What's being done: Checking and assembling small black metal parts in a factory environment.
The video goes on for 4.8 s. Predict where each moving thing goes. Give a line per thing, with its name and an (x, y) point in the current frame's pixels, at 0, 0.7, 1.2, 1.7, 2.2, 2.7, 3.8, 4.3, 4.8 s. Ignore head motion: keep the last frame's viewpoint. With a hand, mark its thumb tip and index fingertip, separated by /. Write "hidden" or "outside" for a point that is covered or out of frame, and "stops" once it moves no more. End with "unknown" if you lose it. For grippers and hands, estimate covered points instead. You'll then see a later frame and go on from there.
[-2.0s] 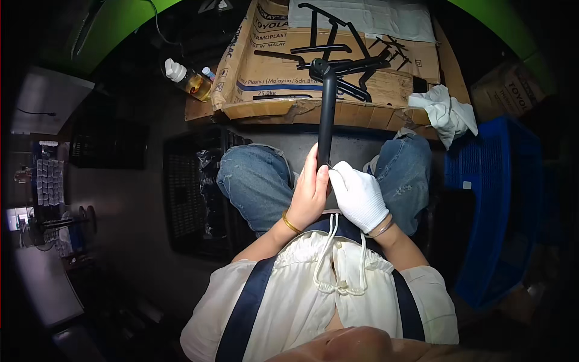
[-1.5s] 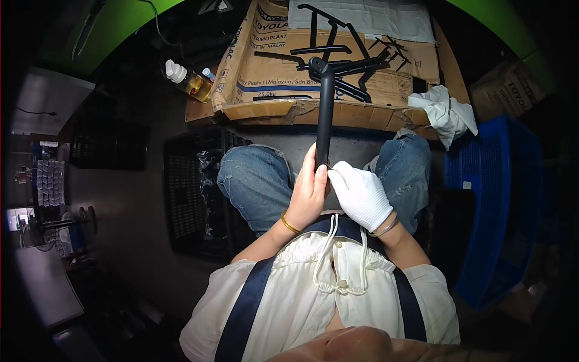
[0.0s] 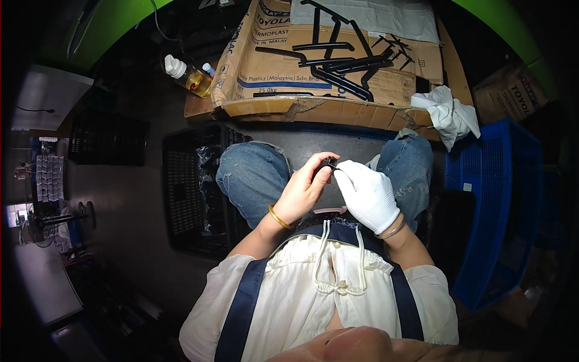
black bent handle: (327, 164) (325, 172) (325, 176) (316, 163) (313, 162) (311, 160) (298, 180) (468, 212) (378, 235)
small trimming knife: (334, 167) (340, 159) (345, 154) (324, 174) (319, 178) (346, 155) hidden hidden hidden
left hand: (330, 170)/(336, 159) (328, 177)/(334, 168) (320, 158)/(328, 150) (311, 175)/(315, 175) (316, 180)/(313, 176) (310, 203)/(310, 190) (261, 126)/(282, 135) (345, 163)/(352, 165) (380, 177)/(381, 173)
right hand: (341, 176)/(340, 170) (362, 152)/(365, 153) (330, 158)/(330, 146) (331, 180)/(329, 177) (324, 185)/(328, 186) (349, 161)/(347, 167) (316, 223)/(325, 216) (455, 210)/(449, 214) (385, 250)/(380, 256)

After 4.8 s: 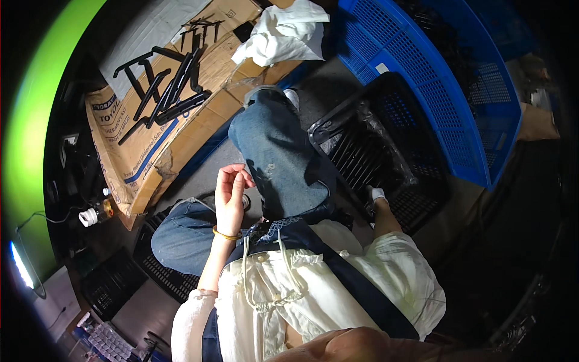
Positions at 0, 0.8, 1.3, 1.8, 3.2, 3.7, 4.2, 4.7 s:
black bent handle: (184, 109) (184, 109) (196, 112) (163, 113) (160, 187) (164, 190) (176, 189) (170, 185)
small trimming knife: hidden hidden (268, 147) (263, 135) (191, 220) (186, 230) (194, 228) (191, 227)
left hand: (241, 174)/(244, 167) (176, 119)/(174, 112) (192, 117)/(192, 108) (165, 121)/(164, 108) (168, 215)/(180, 192) (159, 221)/(184, 197) (168, 216)/(194, 200) (164, 215)/(189, 199)
right hand: (365, 185)/(367, 191) (287, 138)/(278, 126) (263, 145)/(259, 136) (249, 139)/(248, 126) (195, 221)/(198, 217) (190, 232)/(193, 229) (197, 230)/(203, 222) (198, 232)/(197, 228)

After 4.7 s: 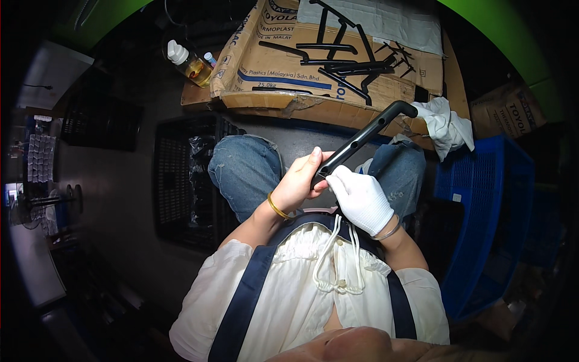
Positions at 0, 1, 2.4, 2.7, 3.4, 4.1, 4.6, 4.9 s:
black bent handle: (359, 139) (332, 127) (337, 130) (338, 130) (344, 135) (318, 157) (327, 162) (328, 162)
small trimming knife: (326, 177) (355, 153) (330, 178) (330, 179) (335, 171) (339, 163) (333, 167) (335, 168)
left hand: (318, 147)/(341, 158) (329, 164)/(335, 146) (324, 172)/(328, 146) (323, 171)/(331, 147) (324, 178)/(329, 157) (316, 161)/(325, 153) (327, 167)/(331, 165) (328, 168)/(331, 164)
right hand: (332, 188)/(330, 183) (356, 155)/(346, 150) (332, 187)/(332, 188) (335, 186)/(333, 190) (366, 152)/(374, 142) (346, 168)/(342, 163) (340, 176)/(339, 168) (341, 175)/(342, 170)

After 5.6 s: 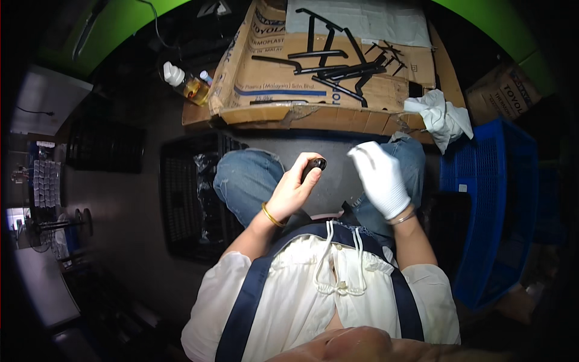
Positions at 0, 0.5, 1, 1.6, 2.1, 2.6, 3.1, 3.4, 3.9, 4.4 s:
black bent handle: (315, 167) (315, 176) (309, 170) (306, 169) (298, 183) (297, 194) (451, 217) (378, 263) hidden hidden
small trimming knife: (336, 167) (337, 163) (313, 187) hidden hidden hidden hidden hidden hidden (409, 189)
left hand: (319, 170)/(322, 163) (312, 177)/(321, 179) (312, 189)/(308, 186) (305, 210)/(304, 201) (279, 169)/(298, 181) (260, 136)/(278, 155) (332, 146)/(340, 147) (334, 144)/(341, 147) (332, 126)/(333, 125) (323, 97)/(329, 85)
right hand: (356, 156)/(358, 149) (331, 174)/(330, 168) (319, 195)/(321, 194) (347, 171)/(346, 173) (311, 172)/(312, 174) (312, 228)/(321, 220) (437, 221)/(431, 228) (387, 268)/(383, 275) (396, 266)/(393, 268) (407, 186)/(411, 177)

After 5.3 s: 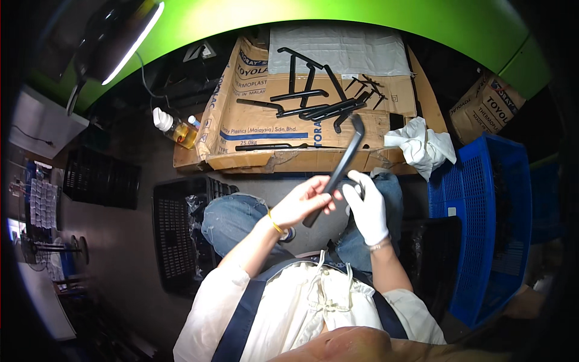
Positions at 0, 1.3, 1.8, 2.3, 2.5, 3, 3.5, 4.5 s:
black bent handle: (338, 172) (316, 170) (316, 169) (319, 168) (316, 168) (309, 171) (332, 187) (326, 184)
small trimming knife: (355, 186) (314, 217) (315, 216) (315, 218) (315, 216) (316, 213) (341, 194) (305, 226)
left hand: (328, 195)/(335, 184) (306, 214)/(312, 194) (308, 213)/(313, 194) (310, 215)/(309, 192) (310, 215)/(309, 192) (307, 213)/(307, 193) (319, 225)/(326, 210) (288, 205)/(312, 202)
right hand: (348, 187)/(351, 180) (318, 224)/(320, 223) (319, 224)/(322, 225) (318, 225)/(321, 225) (316, 225)/(319, 225) (317, 219)/(321, 219) (329, 195)/(321, 193) (310, 230)/(316, 231)

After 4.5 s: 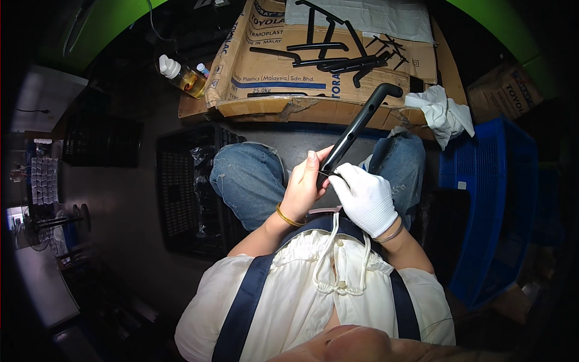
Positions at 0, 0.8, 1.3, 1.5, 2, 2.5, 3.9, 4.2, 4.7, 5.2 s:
black bent handle: (353, 131) (362, 138) (361, 138) (362, 139) (342, 129) (321, 123) (322, 121) (323, 120) (326, 122) (345, 140)
small trimming knife: (329, 174) (327, 179) (328, 177) (327, 180) (364, 142) hidden (323, 180) (323, 179) (323, 181) hidden
left hand: (312, 150)/(335, 150) (314, 151)/(338, 156) (314, 151)/(338, 155) (313, 150)/(339, 157) (328, 177)/(336, 153) (320, 185)/(324, 146) (320, 185)/(317, 146) (318, 185)/(320, 146) (317, 184)/(323, 146) (313, 183)/(324, 165)
right hand: (335, 179)/(340, 180) (335, 183)/(341, 180) (338, 182)/(341, 179) (339, 182)/(341, 177) (364, 151)/(365, 143) (348, 176)/(343, 173) (330, 186)/(333, 183) (328, 187)/(333, 183) (330, 187)/(334, 183) (397, 123)/(400, 114)

